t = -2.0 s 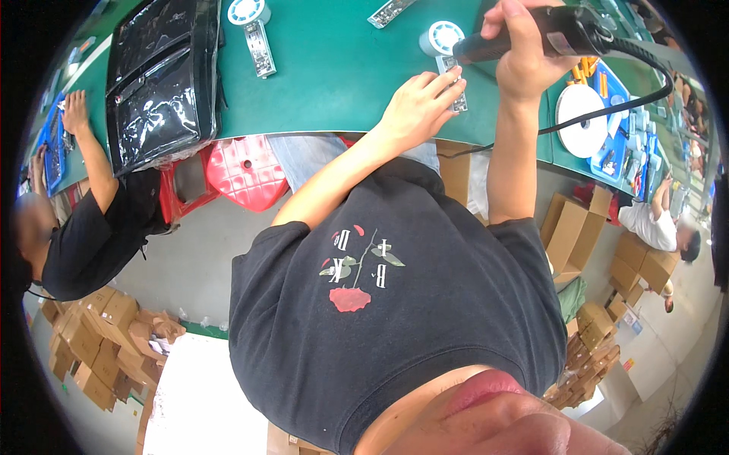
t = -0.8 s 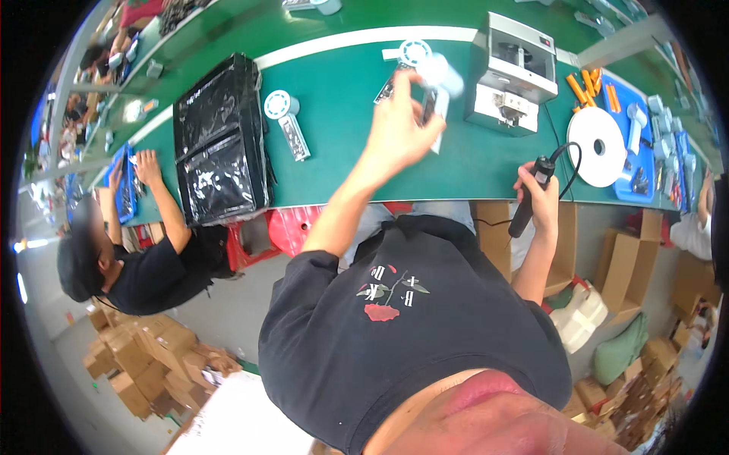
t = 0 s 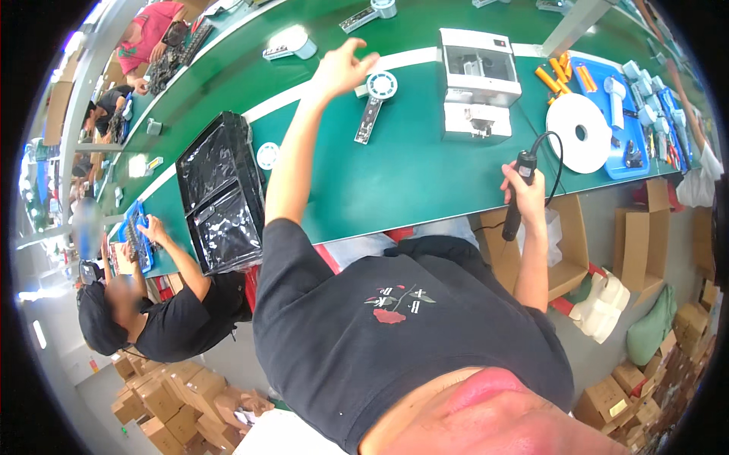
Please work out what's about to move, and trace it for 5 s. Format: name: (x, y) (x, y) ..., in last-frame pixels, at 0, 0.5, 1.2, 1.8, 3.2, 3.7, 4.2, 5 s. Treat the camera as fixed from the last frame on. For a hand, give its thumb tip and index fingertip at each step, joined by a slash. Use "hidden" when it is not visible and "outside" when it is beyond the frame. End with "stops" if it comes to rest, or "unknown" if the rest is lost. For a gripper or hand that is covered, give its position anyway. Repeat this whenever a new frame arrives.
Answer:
black corded electric screwdriver: (518, 195) (518, 191) (517, 194) (561, 107) (473, 125) (466, 146) (531, 83) (472, 172)
light blue handheld fan: (375, 102) (405, 144) (427, 168) (432, 168) (445, 164) (444, 166) (429, 144) (435, 142)
left hand: (380, 64)/(365, 44) (414, 156)/(384, 105) (439, 216)/(433, 183) (453, 211)/(440, 177) (458, 210)/(444, 178) (455, 211)/(445, 179) (448, 186)/(436, 160) (450, 188)/(444, 163)
right hand: (506, 167)/(508, 172) (504, 163)/(507, 165) (504, 164)/(506, 166) (565, 61)/(563, 67) (453, 97)/(460, 97) (441, 130)/(446, 121) (529, 32)/(529, 41) (457, 143)/(463, 138)

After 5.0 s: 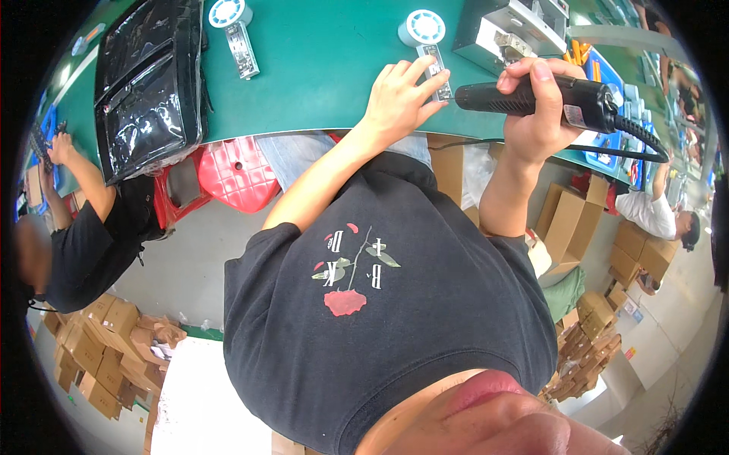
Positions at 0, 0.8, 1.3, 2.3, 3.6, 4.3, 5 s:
black corded electric screwdriver: (538, 100) (523, 109) (521, 102) (595, 58) (544, 109) (586, 62) (514, 14)
right hand: (539, 64)/(543, 63) (506, 84)/(524, 77) (501, 101)/(520, 75) (619, 32)/(616, 35) (544, 81)/(550, 76) (602, 30)/(597, 30) outside

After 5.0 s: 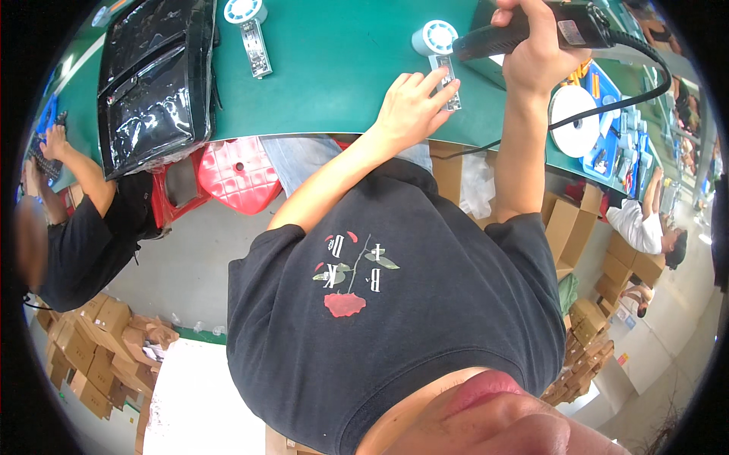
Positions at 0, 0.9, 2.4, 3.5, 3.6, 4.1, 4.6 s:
black corded electric screwdriver: (530, 33) (555, 68) (511, 143) (512, 143) (513, 144) (617, 106) (575, 89)
light blue handheld fan: hidden hidden outside (420, 82) (417, 82) (424, 84) (427, 84)
left hand: (448, 110)/(457, 86) (457, 110)/(451, 77) outside (424, 130)/(429, 96) (422, 131)/(428, 96) (441, 136)/(438, 96) (438, 133)/(438, 101)
right hand: outside (571, 41)/(572, 38) (513, 114)/(509, 117) (520, 112)/(515, 112) (521, 113)/(516, 113) (646, 86)/(643, 88) (595, 58)/(589, 60)

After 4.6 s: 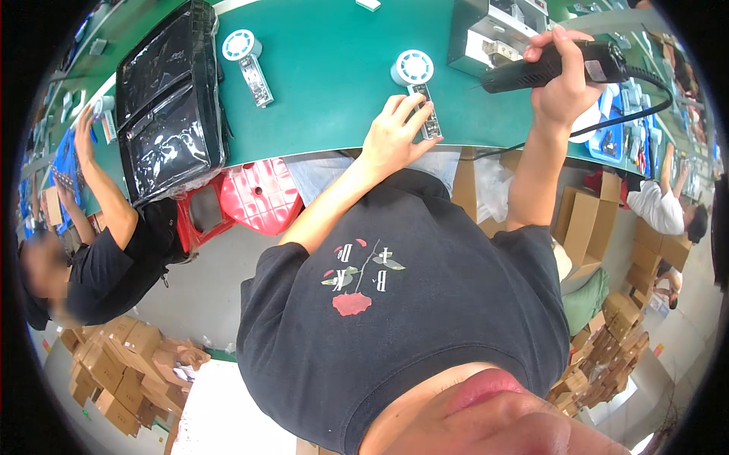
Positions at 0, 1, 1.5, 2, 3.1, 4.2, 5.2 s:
black corded electric screwdriver: (552, 68) (517, 53) (498, 51) (561, 55) (510, 98) (505, 103) (498, 97)
light blue handheld fan: (419, 92) (422, 93) (422, 93) (413, 80) (410, 69) stops
left hand: (437, 138)/(432, 107) (436, 139)/(432, 107) (437, 140)/(433, 107) (426, 123)/(426, 95) (431, 114)/(426, 85) stops
right hand: (564, 32)/(560, 36) (514, 15)/(511, 15) (479, 19)/(483, 22) (572, 20)/(565, 22) (508, 63)/(520, 59) (503, 72)/(516, 67) (487, 67)/(505, 60)

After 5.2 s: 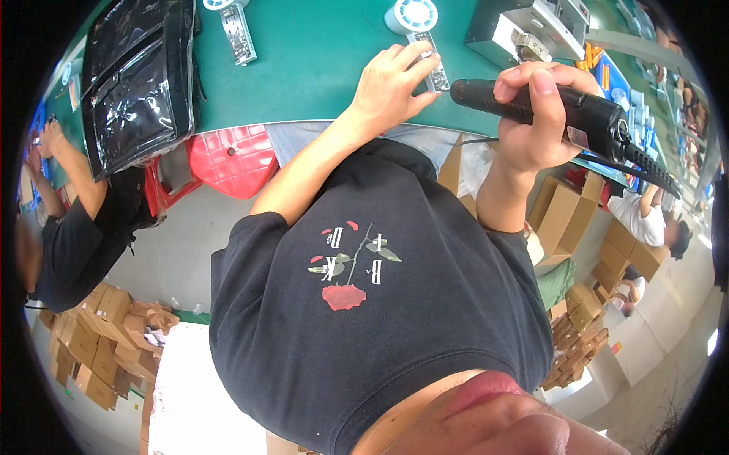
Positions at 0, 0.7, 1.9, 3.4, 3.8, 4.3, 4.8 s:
black corded electric screwdriver: (538, 109) (573, 109) (554, 102) (541, 19) (523, 8) (516, 10) (514, 13)
right hand: (535, 73)/(556, 71) (601, 84)/(603, 83) (565, 66)/(563, 65) outside outside outside outside

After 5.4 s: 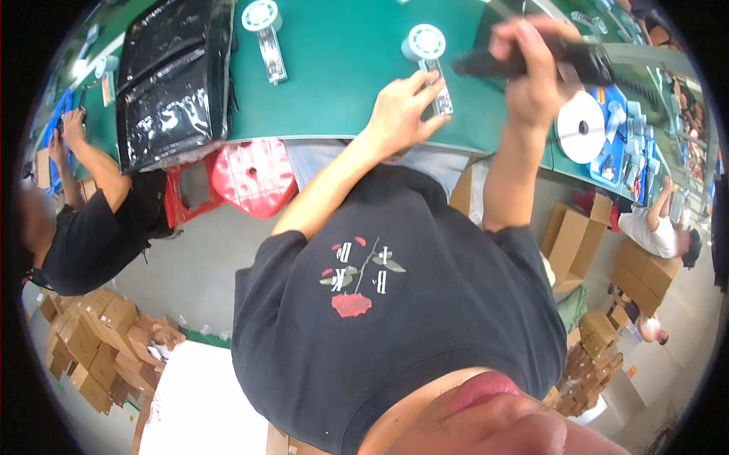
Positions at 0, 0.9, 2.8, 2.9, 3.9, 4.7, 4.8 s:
black corded electric screwdriver: (533, 61) (508, 152) (508, 148) (509, 148) (511, 150) (602, 125) (608, 119)
light blue handheld fan: (431, 68) outside hidden hidden hidden hidden hidden
light blue handheld fan: (267, 39) (267, 39) (447, 89) stops
left hand: (447, 117)/(443, 84) outside (445, 134)/(450, 103) stops
right hand: (523, 27)/(529, 29) (497, 122)/(499, 128) (506, 117)/(505, 120) (506, 117)/(505, 120) (510, 118)/(509, 122) (624, 100)/(620, 101) (629, 93)/(625, 95)

